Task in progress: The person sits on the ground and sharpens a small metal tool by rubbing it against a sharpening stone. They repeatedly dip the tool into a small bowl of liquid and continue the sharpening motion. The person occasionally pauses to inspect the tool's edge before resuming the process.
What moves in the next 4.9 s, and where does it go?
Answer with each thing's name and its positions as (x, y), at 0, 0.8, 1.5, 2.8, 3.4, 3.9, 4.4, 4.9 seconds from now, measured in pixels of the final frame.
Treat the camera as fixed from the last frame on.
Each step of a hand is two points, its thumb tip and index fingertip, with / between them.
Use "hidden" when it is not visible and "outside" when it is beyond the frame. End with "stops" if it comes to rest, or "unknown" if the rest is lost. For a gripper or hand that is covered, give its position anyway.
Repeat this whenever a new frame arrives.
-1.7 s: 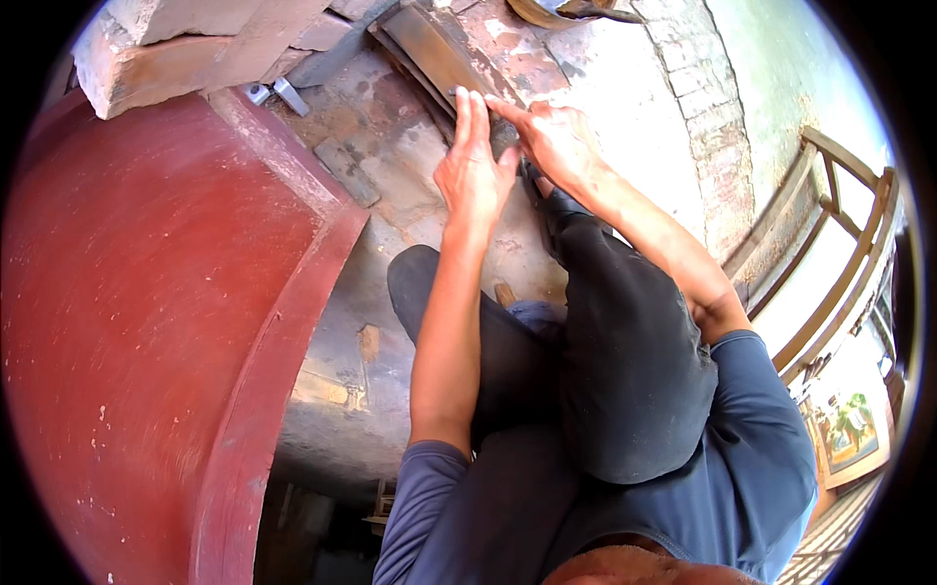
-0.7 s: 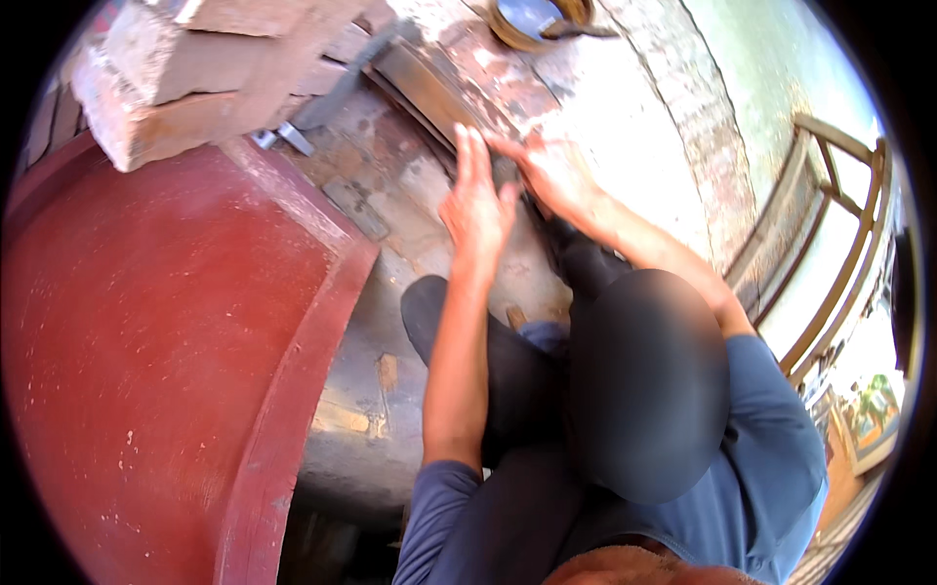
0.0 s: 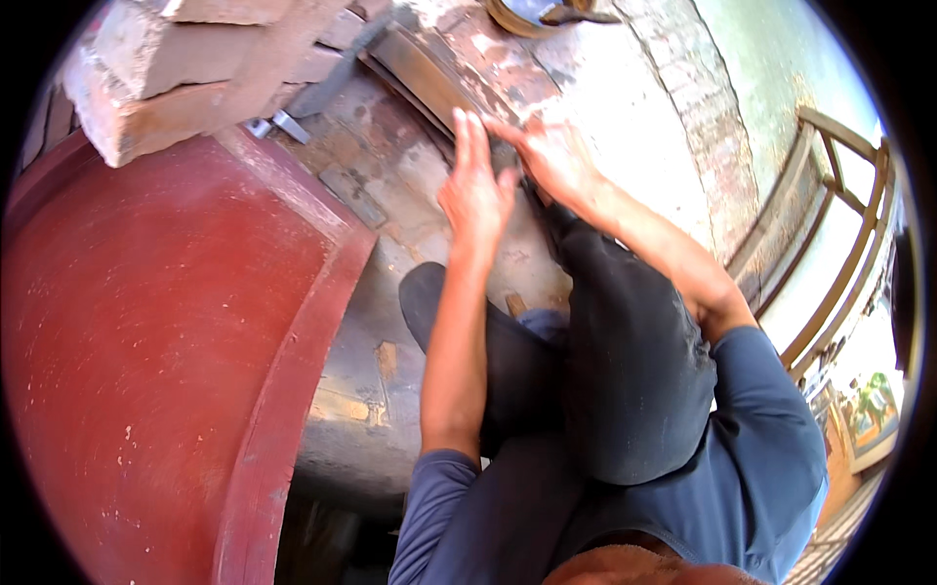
small metal chisel: (485, 124) (485, 119) (486, 121) (475, 116) (487, 119) (675, 161) (577, 481) (532, 484)
left hand: (510, 174)/(469, 115) (513, 177)/(471, 119) (514, 174)/(470, 114) (514, 167)/(465, 113) (517, 164)/(468, 108) (469, 308)/(437, 280) (531, 495)/(505, 465) (543, 504)/(538, 493)
right hand: (522, 153)/(491, 119) (530, 151)/(494, 120) (525, 152)/(492, 119) (517, 144)/(484, 118) (522, 154)/(493, 126) (680, 168)/(666, 155) (599, 489)/(569, 483) (575, 470)/(558, 462)

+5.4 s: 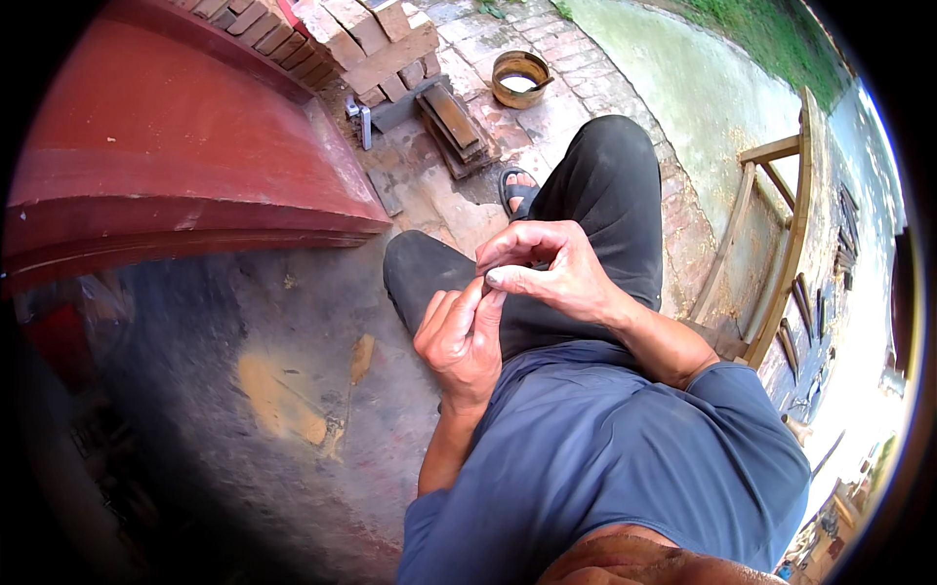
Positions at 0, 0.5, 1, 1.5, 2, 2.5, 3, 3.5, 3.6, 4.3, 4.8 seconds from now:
small metal chisel: (485, 284) (490, 275) (486, 285) (492, 278) (492, 279) (494, 286) (497, 284) (469, 286) (471, 285) (476, 319) (470, 323)
left hand: (495, 285)/(483, 271) (494, 286)/(482, 271) (493, 289)/(482, 277) (495, 287)/(484, 275) (495, 289)/(485, 278) (490, 295)/(477, 281) (494, 292)/(481, 276) (481, 287)/(476, 273) (479, 287)/(471, 272) (487, 306)/(479, 288) (480, 316)/(470, 296)
right hand: (491, 279)/(482, 267) (499, 249)/(487, 258) (496, 295)/(483, 278) (502, 288)/(489, 273) (505, 283)/(492, 269) (509, 295)/(493, 278) (520, 282)/(504, 273) (486, 335)/(483, 319) (486, 333)/(485, 322) (486, 343)/(479, 330) (483, 353)/(484, 345)

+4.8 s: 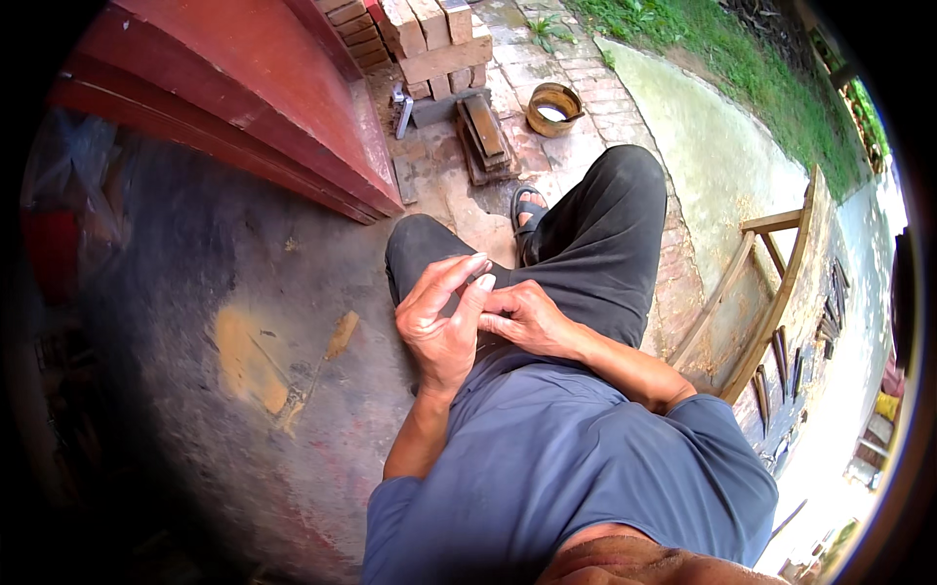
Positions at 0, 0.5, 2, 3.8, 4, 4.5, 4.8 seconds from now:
small metal chisel: (468, 288) (461, 305) (515, 162) (509, 159) (517, 168) (507, 151) (506, 152)
left hand: (481, 278)/(477, 254) (454, 273)/(409, 227) (520, 193)/(506, 154) (514, 188)/(500, 154) (519, 195)/(505, 161) (515, 184)/(500, 148) (516, 186)/(501, 149)
right hand: (473, 324)/(474, 319) (464, 346)/(477, 346) (529, 174)/(520, 165) (530, 181)/(516, 164) (535, 183)/(522, 165) (524, 172)/(515, 157) (528, 175)/(517, 157)

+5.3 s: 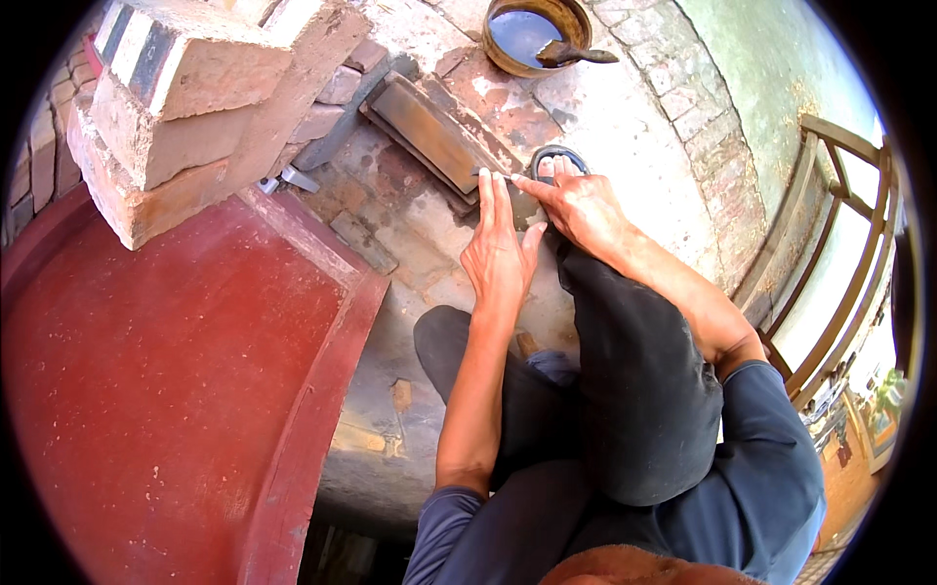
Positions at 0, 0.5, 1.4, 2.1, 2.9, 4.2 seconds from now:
small metal chisel: (509, 178) (488, 162) (509, 178) (507, 175) (488, 161) (484, 157)
left hand: (535, 227)/(491, 173) (526, 215)/(475, 160) (538, 229)/(487, 170) (536, 230)/(488, 172) (528, 217)/(475, 159) (527, 217)/(473, 159)
right hand: (552, 203)/(521, 177) (532, 190)/(507, 163) (547, 195)/(519, 170) (545, 195)/(515, 171) (537, 188)/(509, 164) (534, 186)/(503, 164)

